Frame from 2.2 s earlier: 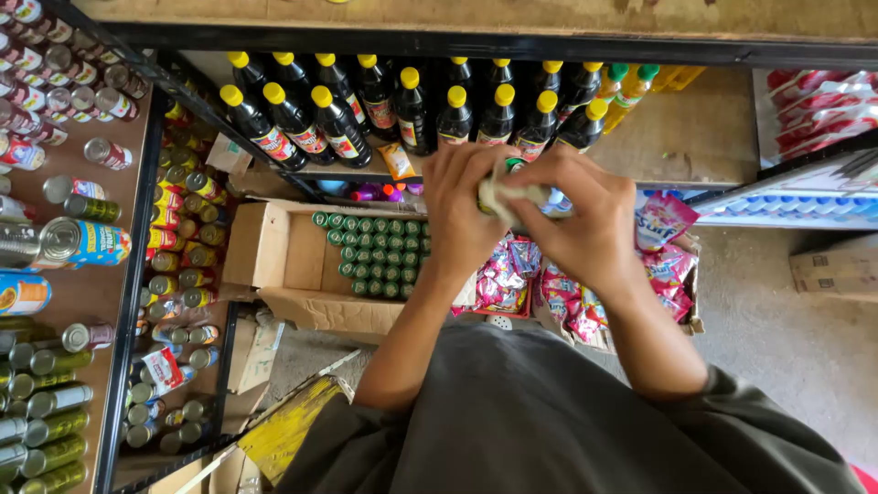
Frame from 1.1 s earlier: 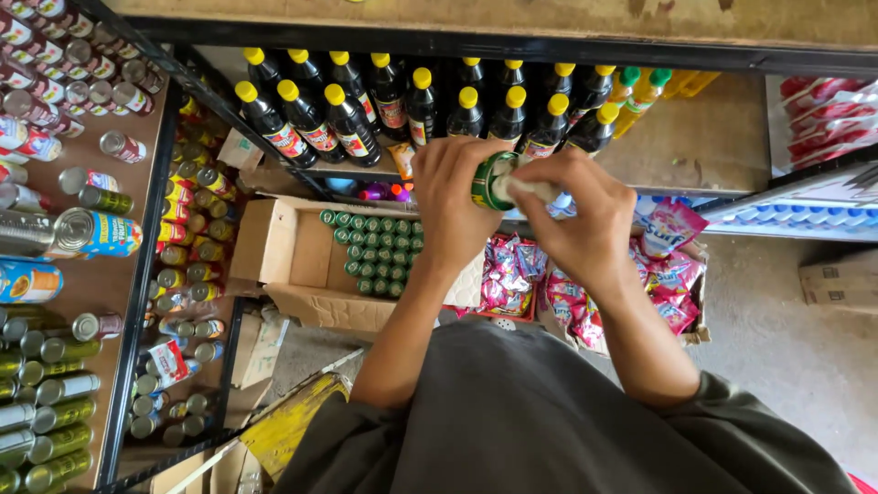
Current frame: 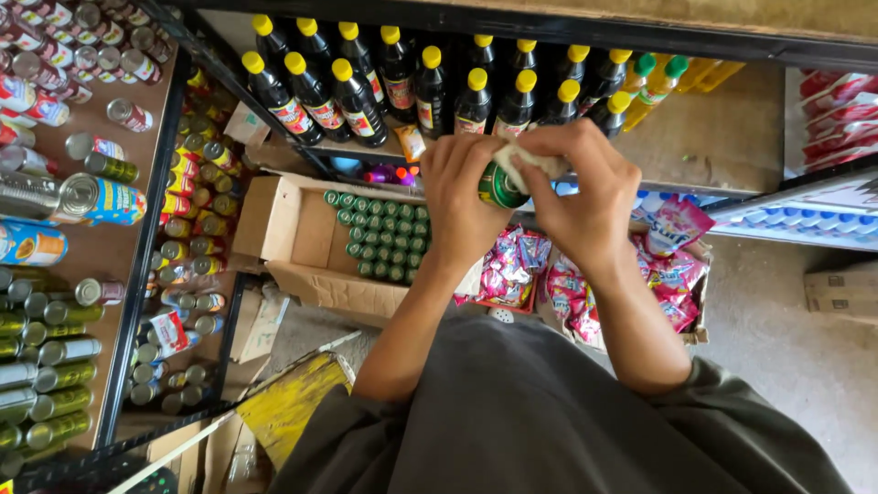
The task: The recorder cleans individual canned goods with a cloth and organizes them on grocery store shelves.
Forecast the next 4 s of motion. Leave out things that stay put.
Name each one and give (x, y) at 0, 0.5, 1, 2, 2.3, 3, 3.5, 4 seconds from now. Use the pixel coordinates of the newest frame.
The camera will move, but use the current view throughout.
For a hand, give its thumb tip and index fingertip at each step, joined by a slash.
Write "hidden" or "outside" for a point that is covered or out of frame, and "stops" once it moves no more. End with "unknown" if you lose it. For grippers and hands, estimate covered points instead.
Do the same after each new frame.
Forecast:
green sardine can: (501, 182) (498, 178) (500, 187) (507, 182) (500, 179) (503, 169) (496, 157) (507, 170)
small white cloth: (525, 162) (532, 170) (529, 174) (537, 164) (539, 171) (539, 157) (517, 166) (527, 190)
left hand: (519, 162)/(507, 151) (522, 159)/(512, 143) (520, 165)/(516, 153) (519, 160)/(518, 152) (517, 165)/(514, 148) (537, 180)/(521, 119) (470, 134)/(513, 140) (473, 136)/(514, 145)
right hand: (525, 151)/(519, 144) (532, 165)/(527, 160) (529, 165)/(526, 162) (530, 158)/(534, 134) (535, 169)/(529, 156) (540, 152)/(537, 142) (517, 187)/(505, 179) (532, 191)/(519, 193)

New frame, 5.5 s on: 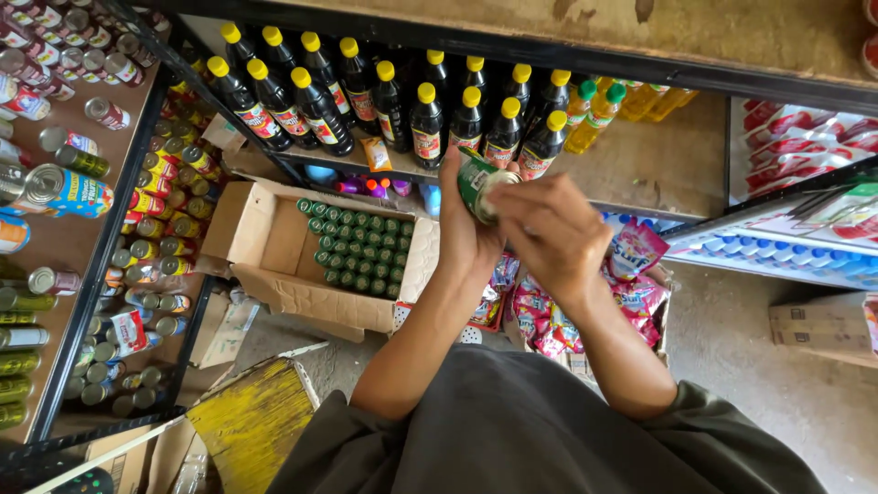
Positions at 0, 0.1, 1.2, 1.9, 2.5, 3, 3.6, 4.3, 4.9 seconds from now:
green sardine can: (481, 185) (483, 184) (421, 108) (420, 107) (415, 137) (424, 90) outside outside outside
small white cloth: (495, 196) (484, 218) (389, 125) (393, 72) (403, 106) (470, 119) outside outside outside
left hand: (450, 152)/(488, 162) (455, 148)/(491, 160) (387, 60)/(428, 89) (389, 62)/(420, 83) (393, 96)/(423, 112) (440, 72)/(406, 45) outside outside outside
right hand: (498, 203)/(489, 205) (487, 219)/(479, 220) (402, 125)/(387, 129) (402, 80)/(382, 82) (406, 108)/(396, 114) (449, 115)/(466, 78) outside outside outside

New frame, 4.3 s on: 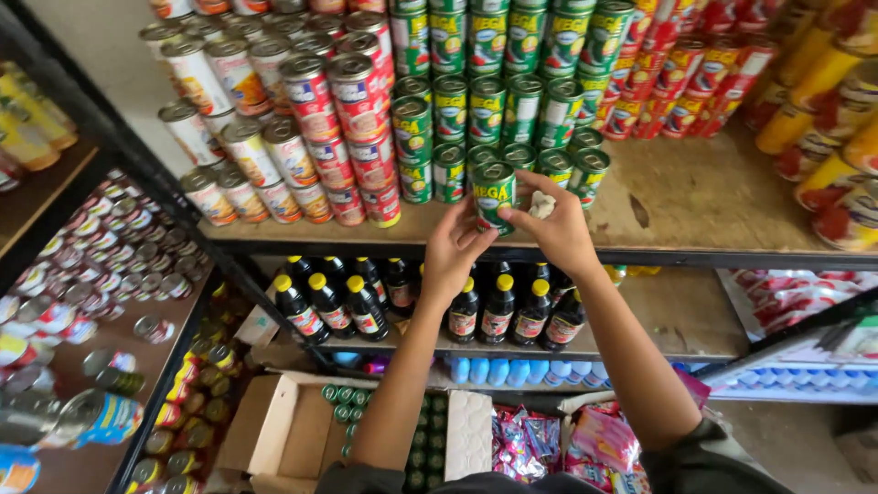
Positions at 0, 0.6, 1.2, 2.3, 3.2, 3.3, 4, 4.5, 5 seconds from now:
green sardine can: (495, 198) (630, 110) outside hidden hidden hidden hidden hidden hidden
small white cloth: (542, 206) (672, 124) outside (469, 287) (389, 441) (393, 440) (397, 420) (398, 374) (500, 362)
green sardine can: hidden hidden hidden hidden (319, 466) (328, 466) (329, 433) (396, 384) (487, 358)
left hand: (502, 231)/(477, 193) (550, 216)/(550, 198) (535, 212)/(535, 207) (472, 301)/(465, 298) (340, 475)/(331, 466) (343, 477)/(335, 462) (351, 433)/(330, 427) (399, 378)/(401, 367) (477, 337)/(503, 341)
right hand: (497, 215)/(512, 177) (617, 130)/(651, 96) outside (477, 281)/(447, 269) (391, 440)/(385, 430) (396, 438)/(391, 429) (401, 421)/(394, 411) (400, 391)/(384, 381) (477, 460)/(483, 380)

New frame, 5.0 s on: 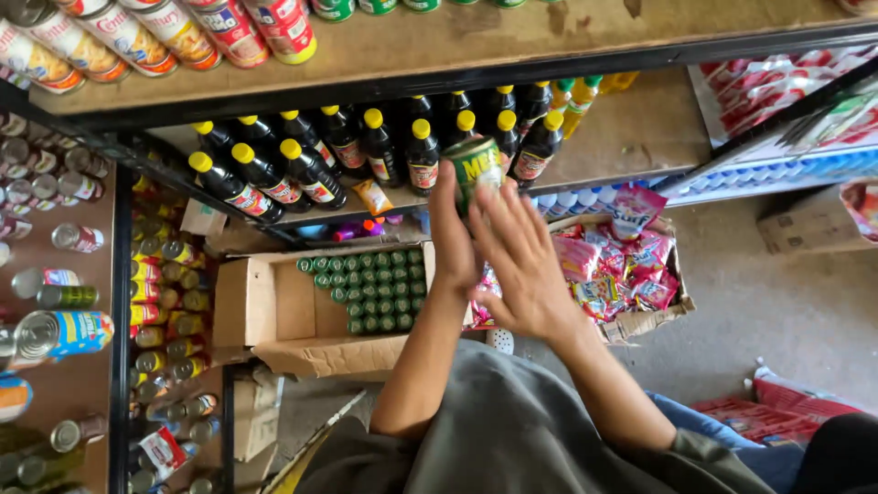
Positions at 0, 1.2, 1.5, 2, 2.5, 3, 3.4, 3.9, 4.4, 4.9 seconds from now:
small white cloth: (491, 182) (484, 146) (489, 149) (498, 153) (507, 157) (593, 176) (598, 173) (462, 194) (409, 203) (410, 181)
green sardine can: (475, 172) (466, 179) (480, 187) (490, 202) (485, 194) (577, 164) (602, 152) (446, 170) (399, 215) (410, 184)
left hand: (456, 151)/(493, 155) (469, 174)/(474, 144) (474, 212)/(482, 152) (494, 201)/(481, 164) (484, 175)/(495, 147) (557, 160)/(571, 152) (591, 138)/(607, 124) (419, 169)/(455, 161) (385, 199)/(410, 180) (391, 168)/(413, 154)
right hand: (468, 306)/(468, 210) (449, 276)/(457, 173) (464, 248)/(474, 147) (469, 252)/(474, 154) (483, 259)/(490, 175) (533, 269)/(559, 195) (548, 261)/(584, 187) (448, 283)/(441, 210) (411, 273)/(392, 199) (414, 240)/(401, 159)

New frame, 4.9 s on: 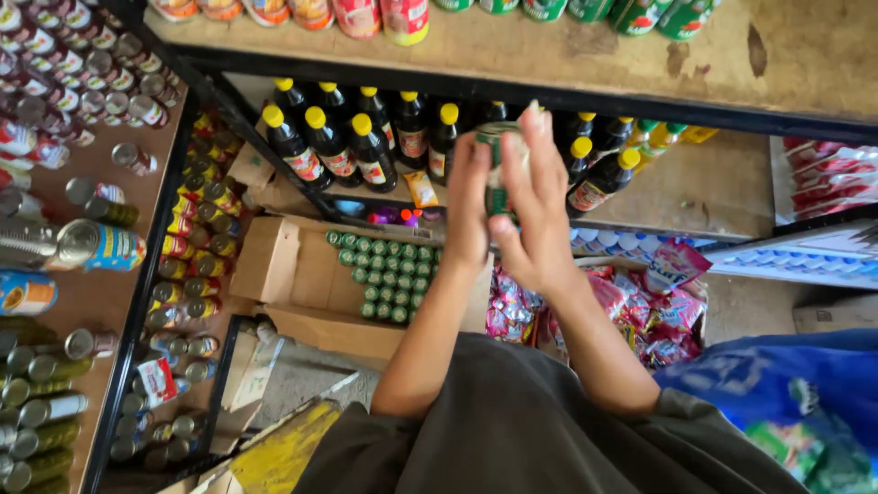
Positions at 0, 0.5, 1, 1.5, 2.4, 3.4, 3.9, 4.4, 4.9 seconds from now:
small white cloth: (505, 165) (526, 62) (500, 20) outside (544, 105) (526, 172) (535, 141) (544, 154) (570, 159)
green sardine can: (498, 167) (502, 94) (494, 14) outside (519, 136) (511, 150) (509, 160) (521, 177) (536, 178)
left hand: (481, 147)/(501, 138) (507, 55)/(501, 55) outside/(496, 4) outside (516, 128)/(508, 96) (476, 150)/(494, 121) (498, 142)/(518, 122) (506, 159)/(519, 150) (533, 158)/(528, 136)
right hand: (493, 225)/(500, 140) (505, 128)/(516, 47) (484, 101)/(484, 26) (491, 44)/outside (512, 180)/(530, 93) (488, 258)/(491, 190) (517, 211)/(521, 124) (519, 220)/(534, 129) (532, 234)/(556, 144)

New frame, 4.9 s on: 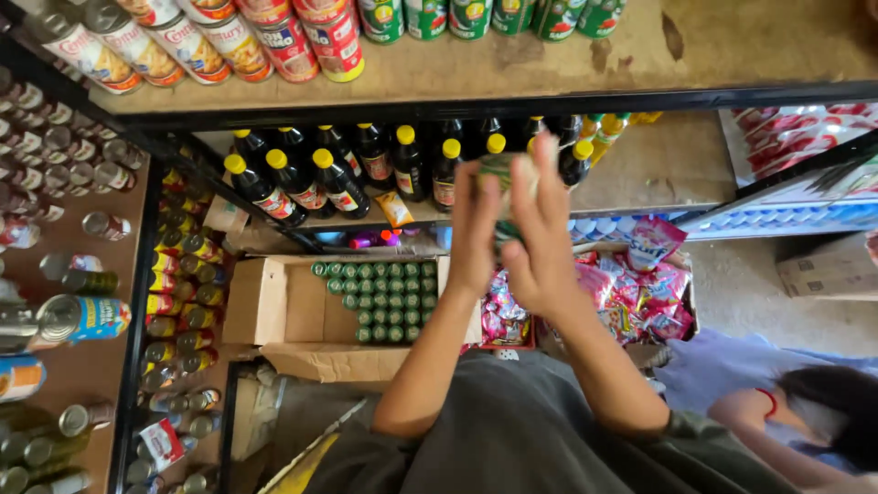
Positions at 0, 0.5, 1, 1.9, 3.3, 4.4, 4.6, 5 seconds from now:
small white cloth: (527, 176) (497, 207) (486, 218) (487, 228) (505, 189) (502, 210) (501, 200) (490, 202)
green sardine can: (501, 196) (477, 179) (453, 188) (471, 198) (481, 203) (467, 183) (479, 199) (467, 189)
left hand: (494, 179)/(488, 157) (456, 172)/(477, 171) (419, 178)/(465, 163) (456, 189)/(464, 172) (472, 180)/(463, 164) (442, 171)/(465, 169) (462, 181)/(480, 181) (468, 195)/(467, 163)
right hand: (506, 251)/(512, 164) (482, 289)/(481, 209) (466, 297)/(466, 222) (474, 303)/(471, 224) (487, 258)/(486, 177) (476, 292)/(478, 213) (480, 262)/(483, 183) (474, 274)/(470, 200)

